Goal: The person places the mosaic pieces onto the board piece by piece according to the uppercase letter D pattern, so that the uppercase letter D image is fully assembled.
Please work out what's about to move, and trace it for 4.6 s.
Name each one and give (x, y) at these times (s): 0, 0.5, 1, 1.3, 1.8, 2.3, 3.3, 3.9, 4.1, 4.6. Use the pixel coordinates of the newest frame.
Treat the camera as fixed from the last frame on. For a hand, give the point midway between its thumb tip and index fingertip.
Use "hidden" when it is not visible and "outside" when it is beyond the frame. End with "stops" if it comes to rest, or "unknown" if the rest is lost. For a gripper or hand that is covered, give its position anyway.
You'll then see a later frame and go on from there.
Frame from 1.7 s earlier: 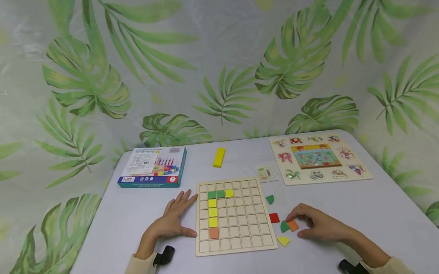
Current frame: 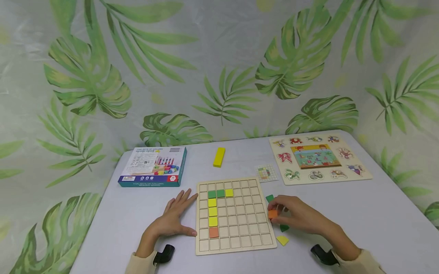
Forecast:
orange square tile: (273, 214) (252, 213) (237, 218) (230, 221) (225, 228) stops
right hand: (271, 215) (251, 216) (236, 220) (230, 222) (224, 229) (224, 232) (225, 232) (231, 227) (238, 226) (268, 228)

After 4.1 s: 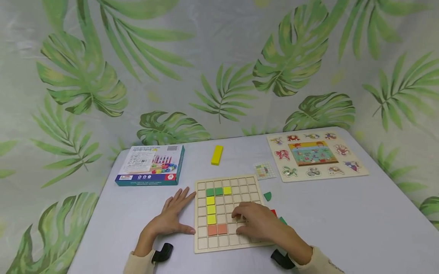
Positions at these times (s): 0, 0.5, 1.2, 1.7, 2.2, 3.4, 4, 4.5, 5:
yellow quarter-circle tile: hidden hidden (279, 235) (281, 236) (274, 224) (234, 225) (234, 225) (232, 227) (229, 227)
right hand: (237, 224) (266, 226) (280, 236) (280, 238) (272, 224) (238, 221) (236, 223) (233, 226) (233, 228)

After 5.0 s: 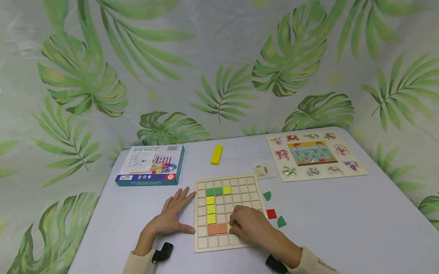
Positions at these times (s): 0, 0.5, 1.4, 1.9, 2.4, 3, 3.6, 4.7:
green quarter-circle tile: (281, 221) (281, 221) (281, 221) (281, 221) (281, 222) (283, 223) (280, 210) (245, 210)
right hand: (232, 228) (236, 225) (270, 222) (281, 224) (281, 223) (281, 226) (275, 210) (246, 209)

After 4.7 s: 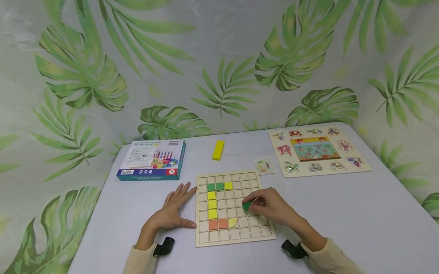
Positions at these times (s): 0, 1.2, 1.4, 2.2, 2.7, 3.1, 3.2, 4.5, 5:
red square tile: (273, 210) (273, 210) (273, 210) (273, 210) (273, 210) (272, 210) (273, 210) (273, 204) (260, 198)
right hand: (248, 206) (242, 208) (243, 208) (262, 205) (271, 205) (274, 209) (275, 209) (275, 204) (262, 199)

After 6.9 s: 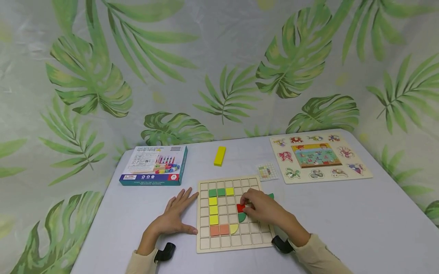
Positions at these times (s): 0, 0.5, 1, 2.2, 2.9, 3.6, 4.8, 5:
green quarter-circle tile: (272, 196) (272, 196) (272, 196) (272, 196) (271, 198) (272, 197) (243, 193) (241, 194)
right hand: (246, 207) (246, 207) (250, 202) (271, 197) (271, 199) (270, 190) (245, 189) (244, 190)

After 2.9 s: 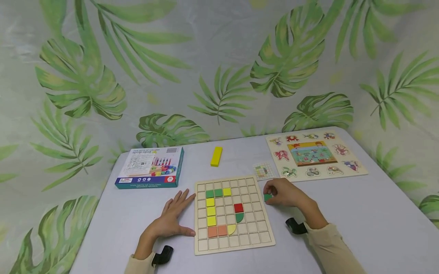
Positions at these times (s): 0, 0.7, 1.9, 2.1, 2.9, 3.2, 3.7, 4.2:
green quarter-circle tile: (268, 197) (268, 197) (240, 194) (238, 194) (236, 200) stops
right hand: (268, 198) (266, 190) (242, 189) (241, 190) (240, 196) stops

